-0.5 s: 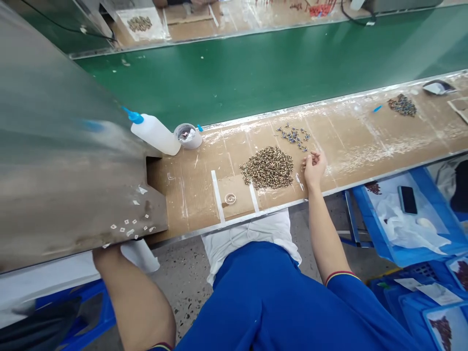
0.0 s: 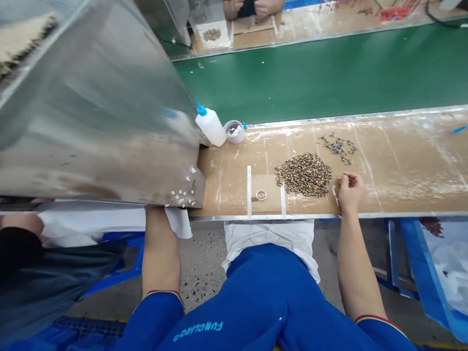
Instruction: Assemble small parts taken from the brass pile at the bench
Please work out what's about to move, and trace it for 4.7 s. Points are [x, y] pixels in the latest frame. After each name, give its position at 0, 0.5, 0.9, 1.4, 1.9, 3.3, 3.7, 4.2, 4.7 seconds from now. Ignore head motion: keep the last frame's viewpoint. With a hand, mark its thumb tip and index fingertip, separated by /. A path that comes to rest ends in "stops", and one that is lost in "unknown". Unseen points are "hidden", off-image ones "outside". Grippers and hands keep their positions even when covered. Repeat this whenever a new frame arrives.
small dark blue part: hidden hidden [163, 211] [214, 221] [249, 208] [251, 204] [249, 203] [254, 208] [258, 209]
right hand: [343, 176]/[342, 176] [341, 176]/[341, 177] [341, 178]/[342, 179] [341, 178]/[344, 178] [342, 179]/[343, 182] [340, 180]/[340, 181] [340, 179]/[339, 181] [339, 180]/[339, 181] [299, 196]/[300, 193]

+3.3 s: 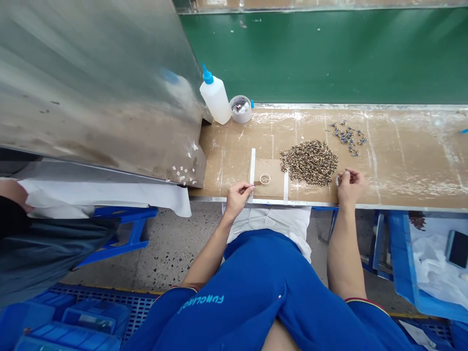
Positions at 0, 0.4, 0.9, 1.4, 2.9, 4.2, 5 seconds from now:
small dark blue part: [253, 187] [251, 186] [256, 191] [260, 193] stops
left hand: [256, 187]/[253, 188] [254, 188]/[253, 185] [258, 190]/[257, 191] [262, 194]/[262, 194] stops
right hand: [345, 170]/[344, 171] [345, 169]/[343, 171] [344, 170]/[343, 171] [304, 183]/[305, 180] [266, 177]/[261, 181] [279, 181]/[276, 184] [271, 185]/[267, 187]

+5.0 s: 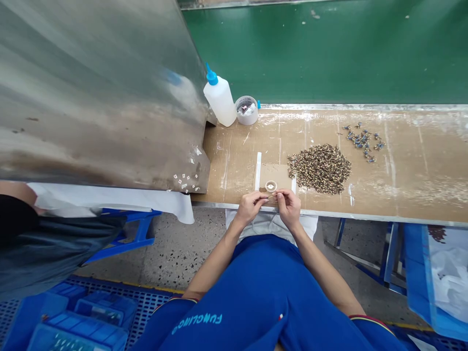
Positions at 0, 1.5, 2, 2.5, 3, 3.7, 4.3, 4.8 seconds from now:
small brass fitting: hidden hidden hidden hidden hidden hidden [306, 191] [283, 200]
thin applicator stick: [273, 194] [273, 197] [273, 196] [277, 183] hidden hidden hidden hidden
right hand: [278, 193]/[273, 194] [276, 195]/[271, 197] [276, 195]/[271, 197] [281, 185]/[276, 185] [311, 187]/[307, 184] [308, 192]/[304, 187] [308, 191]/[304, 193] [284, 200]/[281, 198]

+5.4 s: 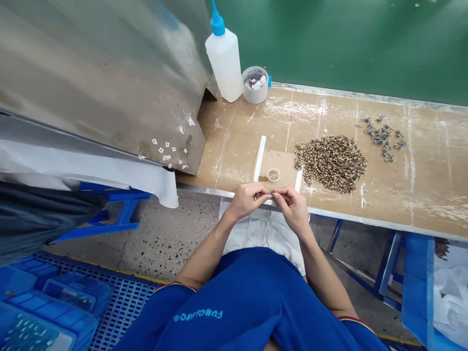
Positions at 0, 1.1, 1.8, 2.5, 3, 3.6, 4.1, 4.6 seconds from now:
right hand: [272, 194]/[271, 194] [268, 196]/[268, 200] [271, 195]/[269, 196] [270, 198]/[267, 203] [270, 193]/[267, 197] stops

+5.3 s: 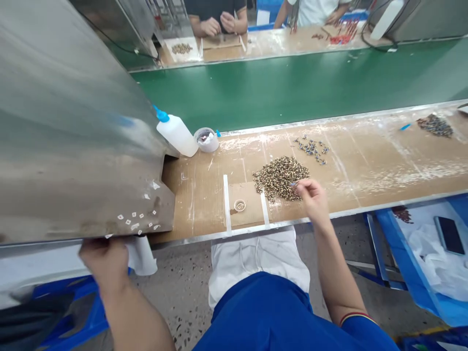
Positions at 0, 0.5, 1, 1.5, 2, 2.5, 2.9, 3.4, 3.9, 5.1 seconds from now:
small dark blue part: hidden hidden hidden [180, 264] [233, 222] [233, 221] [232, 222] [228, 222] [230, 220] [233, 222]
right hand: [294, 185]/[295, 188] [326, 157]/[326, 159] [329, 185]/[328, 186] [326, 188]/[331, 190] [324, 194]/[328, 196] [243, 204]/[243, 206] [238, 202]/[237, 206] [238, 203]/[237, 208] [240, 203]/[238, 208] [256, 202]/[255, 204]

